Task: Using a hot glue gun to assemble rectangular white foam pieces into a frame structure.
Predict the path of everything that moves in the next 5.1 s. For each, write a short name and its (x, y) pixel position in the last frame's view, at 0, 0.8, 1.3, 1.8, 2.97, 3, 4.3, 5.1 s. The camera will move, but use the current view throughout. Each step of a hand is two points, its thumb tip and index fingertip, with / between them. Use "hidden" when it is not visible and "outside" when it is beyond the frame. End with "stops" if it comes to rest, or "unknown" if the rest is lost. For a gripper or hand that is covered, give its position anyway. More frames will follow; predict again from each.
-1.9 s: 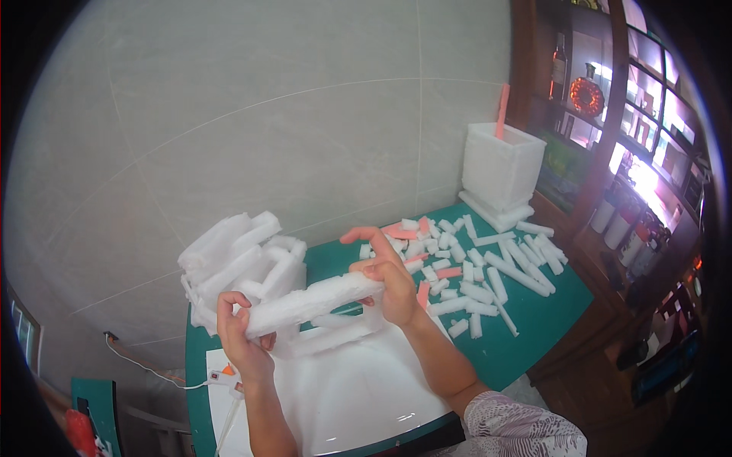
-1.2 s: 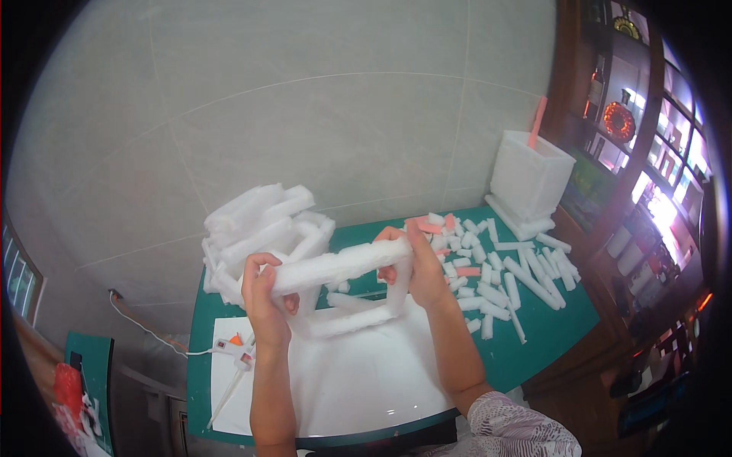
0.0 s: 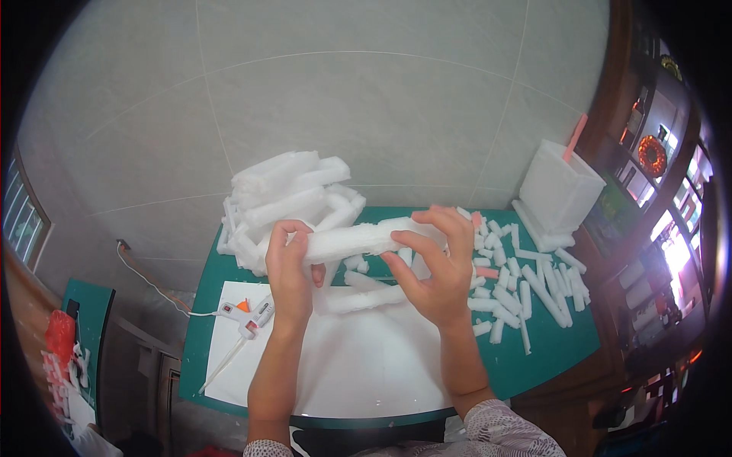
white rectangular foam frame: (364, 265) (368, 260) (375, 262) (376, 265) (410, 240) (410, 241) (414, 257) (385, 284)
left hand: (299, 232)/(308, 235) (316, 239)/(320, 236) (290, 232)/(304, 234) (298, 230)/(308, 233) (248, 424)/(246, 421) (260, 420)/(256, 414) (319, 394)/(313, 378) (350, 318)/(349, 303)
right hand: (391, 260)/(399, 240) (387, 267)/(403, 245) (413, 250)/(432, 198) (443, 221)/(415, 215) (504, 191)/(470, 176) (506, 192)/(472, 177) (506, 203)/(474, 190) (461, 220)/(432, 215)

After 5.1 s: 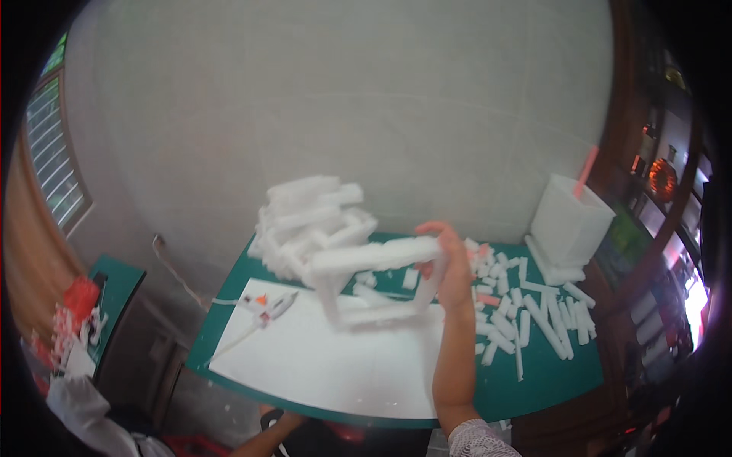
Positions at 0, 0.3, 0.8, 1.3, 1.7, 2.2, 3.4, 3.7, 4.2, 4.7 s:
white rectangular foam frame: (377, 280) (383, 276) (388, 262) (386, 267) (389, 262) (388, 263) (382, 252) (377, 257) stops
left hand: (359, 330)/(361, 317) (361, 322)/(364, 310) (328, 379)/(330, 367) (322, 408)/(324, 397) (326, 417)/(328, 408) (307, 427)/(317, 422) (321, 235)/(337, 249) (315, 240)/(323, 235) (319, 239)/(330, 247) (322, 237)/(328, 239)
right hand: (445, 232)/(423, 228) (447, 233)/(426, 228) (460, 226)/(439, 218) (460, 227)/(438, 220) (459, 225)/(439, 217) (462, 224)/(439, 216) (458, 243)/(440, 222) (446, 246)/(435, 223) (460, 247)/(436, 226) (446, 243)/(432, 221)

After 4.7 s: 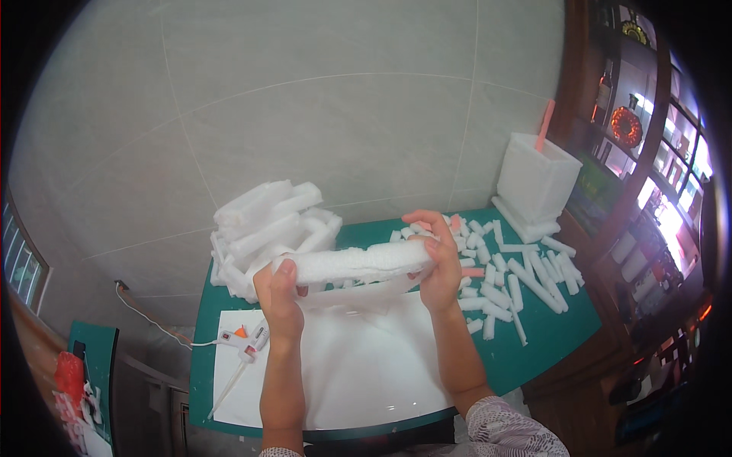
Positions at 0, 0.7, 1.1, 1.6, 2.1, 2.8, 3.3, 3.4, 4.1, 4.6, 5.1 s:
left hand: (286, 265)/(293, 264) (288, 259)/(306, 274) (289, 267)/(302, 263) (305, 272)/(304, 245) (335, 283)/(329, 244) (316, 285)/(290, 224) (301, 278)/(287, 230) (294, 276)/(280, 231) (289, 278)/(275, 234) (245, 274)/(215, 232) (217, 350)/(221, 331)
right hand: (432, 242)/(407, 218) (432, 238)/(412, 217) (431, 238)/(412, 216) (447, 225)/(423, 207) (436, 219)/(416, 208) (433, 217)/(416, 206) (442, 216)/(428, 193) (435, 225)/(427, 191) (399, 247)/(403, 206) (409, 244)/(412, 204) (423, 227)/(425, 190)

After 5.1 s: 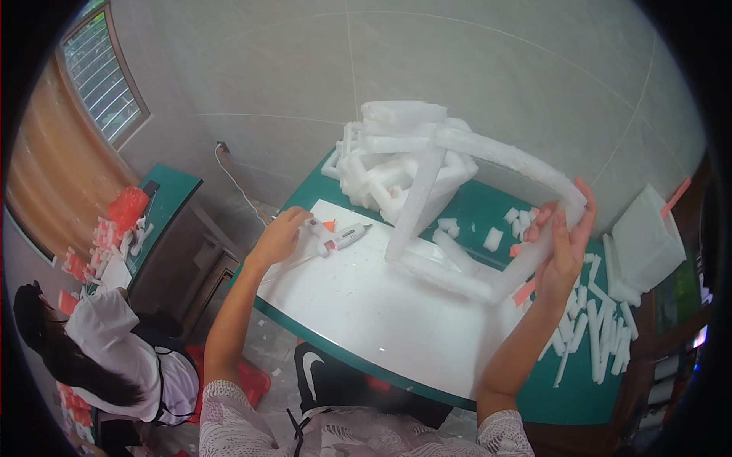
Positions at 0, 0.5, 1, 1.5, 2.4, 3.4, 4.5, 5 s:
white rectangular foam frame: (480, 215) (490, 221) (463, 220) (422, 227) (417, 234) (412, 236) stops
white hot glue gun with orange trigger: (335, 238) (337, 246) (314, 256) (364, 251) (374, 248) stops
left hand: (297, 233)/(311, 218) (301, 243)/(307, 231) (294, 260)/(286, 242) (326, 250)/(323, 229) (342, 246)/(331, 224) (335, 247)/(328, 227) (326, 248)/(323, 230) (324, 249)/(323, 228)
right hand: (559, 212)/(572, 181) (555, 216)/(572, 187) (515, 216)/(538, 183) (469, 235)/(495, 195) (463, 242)/(488, 198) (456, 242)/(480, 200) (453, 239)/(476, 199) (454, 236)/(476, 197)

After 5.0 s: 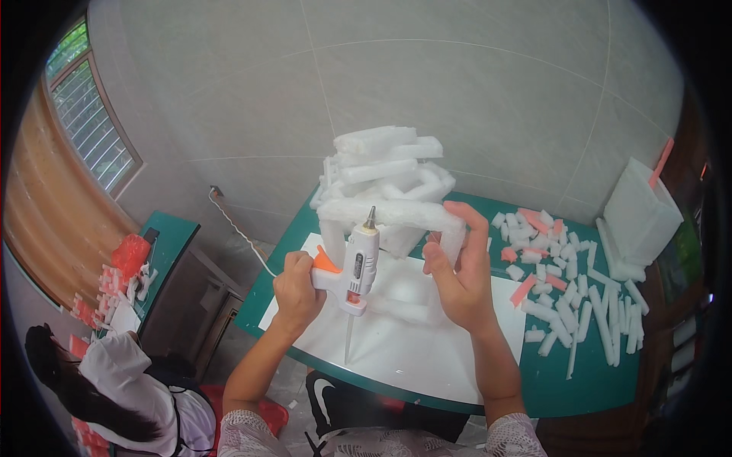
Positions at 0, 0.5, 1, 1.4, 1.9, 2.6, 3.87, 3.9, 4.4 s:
white rectangular foam frame: (390, 258) (404, 248) (439, 240) (451, 242) (462, 242) (461, 236) (447, 227) stops
white hot glue gun with orange trigger: (356, 268) (336, 264) (289, 243) (317, 270) stops
left hand: (316, 277)/(311, 258) (304, 276)/(301, 254) (282, 264)/(274, 256) (296, 276)/(292, 267) (298, 280)/(299, 265) (349, 226)/(341, 178) (389, 174)/(392, 155) stops
right hand: (428, 248)/(445, 207) (450, 237)/(466, 197) (487, 253)/(512, 207) (492, 244)/(514, 197) (523, 239)/(546, 192) (526, 212)/(535, 178) (507, 212)/(515, 188) stops

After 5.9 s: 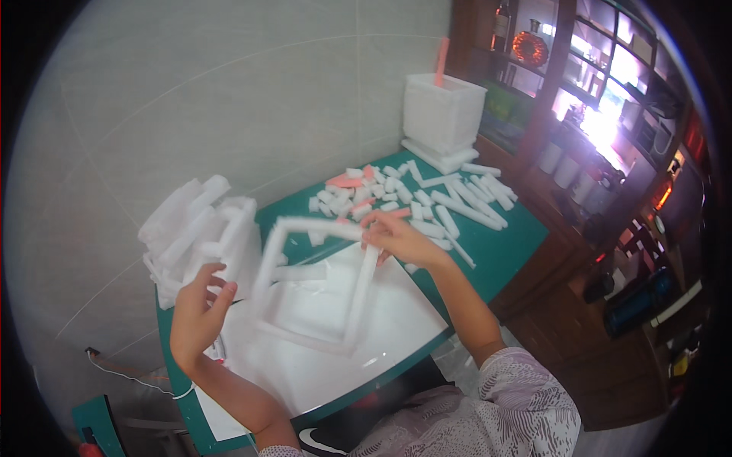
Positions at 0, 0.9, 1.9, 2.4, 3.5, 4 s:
white rectangular foam frame: (317, 284) (357, 328) stops
left hand: (231, 288)/(223, 272) (240, 287)/(234, 262) (247, 281)/(245, 261) (262, 281)/(263, 273) (272, 330)/(269, 331) (280, 386)/(280, 385)
right hand: (366, 236)/(361, 226) (388, 286)/(381, 261) (469, 225)/(471, 209) (493, 249)/(496, 236) (590, 285)/(610, 286) (594, 279)/(609, 283)

